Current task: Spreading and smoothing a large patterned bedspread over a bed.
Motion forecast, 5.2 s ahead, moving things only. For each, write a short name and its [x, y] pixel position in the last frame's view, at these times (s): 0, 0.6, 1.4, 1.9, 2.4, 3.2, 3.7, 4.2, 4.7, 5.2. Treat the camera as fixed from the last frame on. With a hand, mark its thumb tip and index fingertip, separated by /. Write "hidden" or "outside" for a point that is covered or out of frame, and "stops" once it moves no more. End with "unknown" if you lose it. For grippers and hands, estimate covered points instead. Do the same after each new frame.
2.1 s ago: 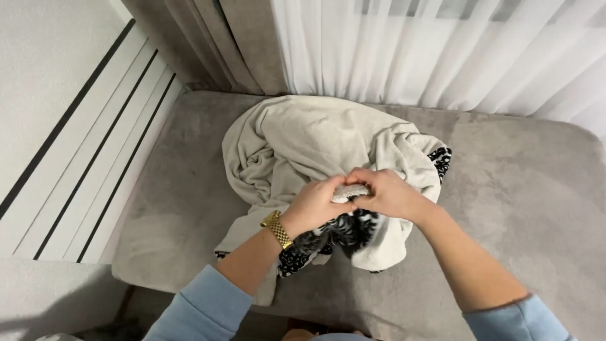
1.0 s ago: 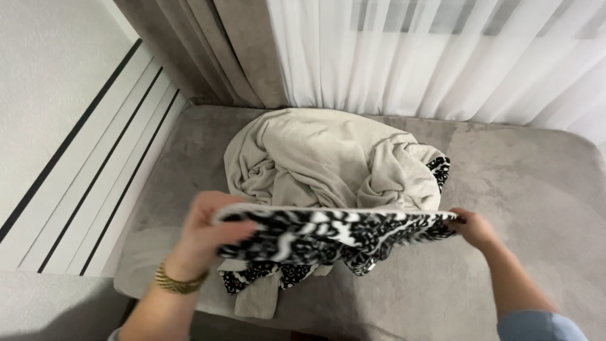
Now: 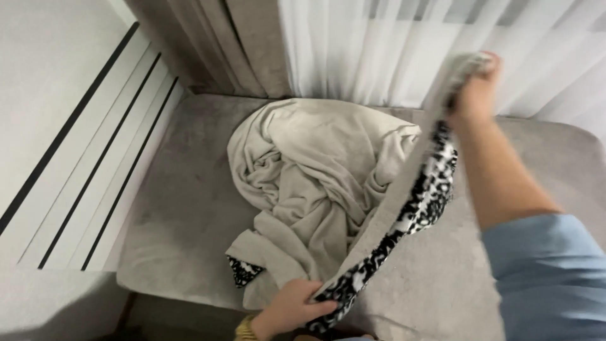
black-and-white patterned bedspread with cream backing: [336, 194] [316, 162] [318, 167] [317, 172] [323, 173] [322, 174] [325, 177] [337, 181] [334, 182] [332, 180]
left hand: [339, 298]/[313, 302] [267, 201]/[264, 192] [321, 230]/[321, 220] [345, 237]/[327, 192] [349, 234]/[335, 205] [340, 230]/[338, 204] [309, 233]/[305, 201] [331, 212]/[325, 204] [364, 242]/[363, 226] [322, 239]/[322, 218]
right hand: [479, 62]/[477, 57] [290, 183]/[293, 180] [346, 180]/[348, 188] [345, 224]/[339, 211] [388, 209]/[380, 192] [407, 216]/[391, 209] [505, 220]/[487, 208] [581, 248]/[562, 224] [390, 244]/[376, 226] [442, 232]/[424, 222]

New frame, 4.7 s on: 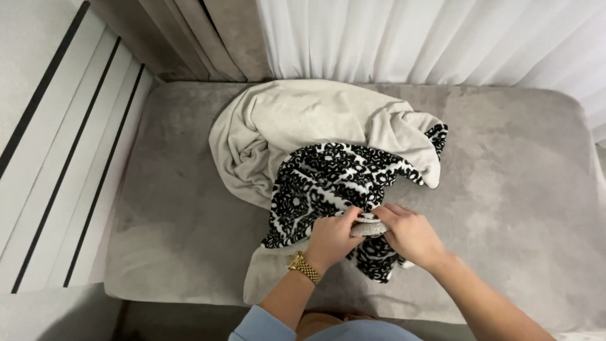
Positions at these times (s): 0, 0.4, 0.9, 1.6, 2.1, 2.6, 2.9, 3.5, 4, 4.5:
black-and-white patterned bedspread with cream backing: [327, 170] [326, 169] [345, 172] [338, 166] [336, 171] [338, 170] [337, 170] [338, 167] stops
left hand: [363, 230]/[361, 214] [319, 229]/[317, 208] [306, 220]/[310, 203] [355, 218]/[365, 200] [288, 201]/[296, 183] [291, 214]/[303, 203] [358, 239]/[352, 209] [376, 240]/[362, 215] [353, 224]/[356, 216] [370, 221]/[364, 216]
right hand: [389, 229]/[374, 212] [445, 216]/[427, 208] [562, 179]/[569, 169] [371, 232]/[368, 203] [420, 231]/[410, 215] [424, 230]/[412, 221] [393, 237]/[381, 228] [381, 253]/[370, 232] [408, 229]/[403, 220] [377, 239]/[376, 218]

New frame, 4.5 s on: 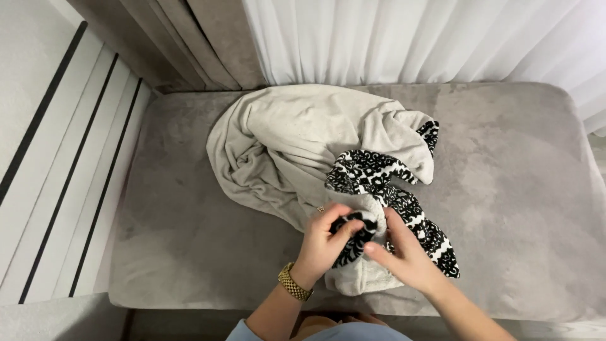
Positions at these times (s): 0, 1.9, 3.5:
black-and-white patterned bedspread with cream backing: [329, 169] [429, 158] [377, 172]
left hand: [359, 222]/[354, 217] [359, 91]/[370, 61] [410, 181]/[414, 158]
right hand: [367, 239]/[366, 219] outside [402, 227]/[410, 218]

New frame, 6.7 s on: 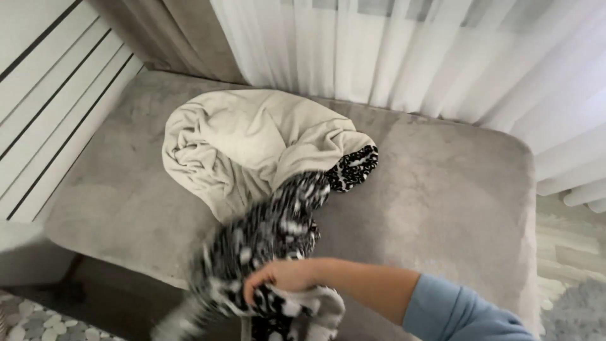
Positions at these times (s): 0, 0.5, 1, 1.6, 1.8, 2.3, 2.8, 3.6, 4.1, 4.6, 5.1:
black-and-white patterned bedspread with cream backing: [275, 194] [318, 184] [369, 159] [385, 167] [379, 167] [361, 193] [359, 195] [359, 187] [368, 185] [366, 185] [361, 187]
right hand: [286, 279]/[254, 305] [451, 120]/[432, 112] [553, 198]/[544, 181] [506, 284]/[501, 275] [579, 298]/[570, 295] outside outside/[456, 325] outside/[471, 324] [488, 338]/[480, 334] [498, 327]/[489, 322] [522, 330]/[509, 320]

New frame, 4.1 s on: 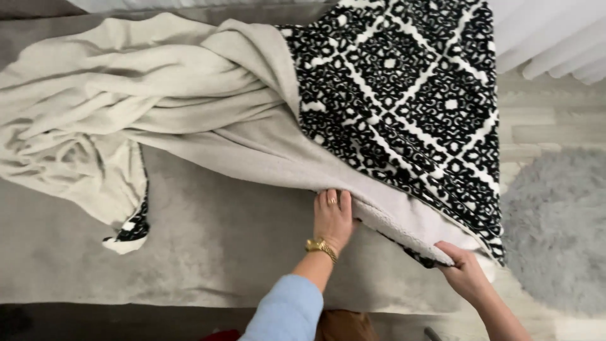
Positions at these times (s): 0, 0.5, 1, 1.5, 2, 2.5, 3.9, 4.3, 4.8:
black-and-white patterned bedspread with cream backing: [284, 123] [283, 123] [278, 127] [266, 138] [247, 148] [252, 150] [224, 148] [158, 167] [163, 163]
left hand: [349, 209]/[345, 193] [317, 190]/[321, 188] [248, 171]/[241, 172] [276, 249]/[265, 238] [179, 208]/[180, 210] [187, 244]/[193, 232] [115, 242]/[125, 226] [78, 251]/[82, 242] outside
right hand: [440, 263]/[431, 261] [450, 246]/[441, 244] [475, 241]/[462, 231] [285, 260]/[277, 230] [318, 264]/[311, 256] [292, 275]/[301, 242] [232, 250]/[232, 223] [119, 259]/[108, 245] [172, 262]/[169, 247]

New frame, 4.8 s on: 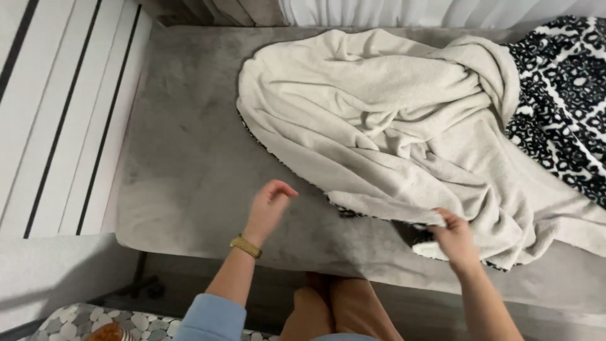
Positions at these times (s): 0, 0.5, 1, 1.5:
black-and-white patterned bedspread with cream backing: [431, 142] [430, 146] [380, 157] [327, 160]
left hand: [288, 200]/[296, 194] [307, 213]/[318, 199] [188, 218]/[189, 217] [93, 250]/[100, 231]
right hand: [425, 228]/[422, 216] [375, 240]/[357, 224] [245, 256]/[237, 248] [119, 261]/[120, 246]

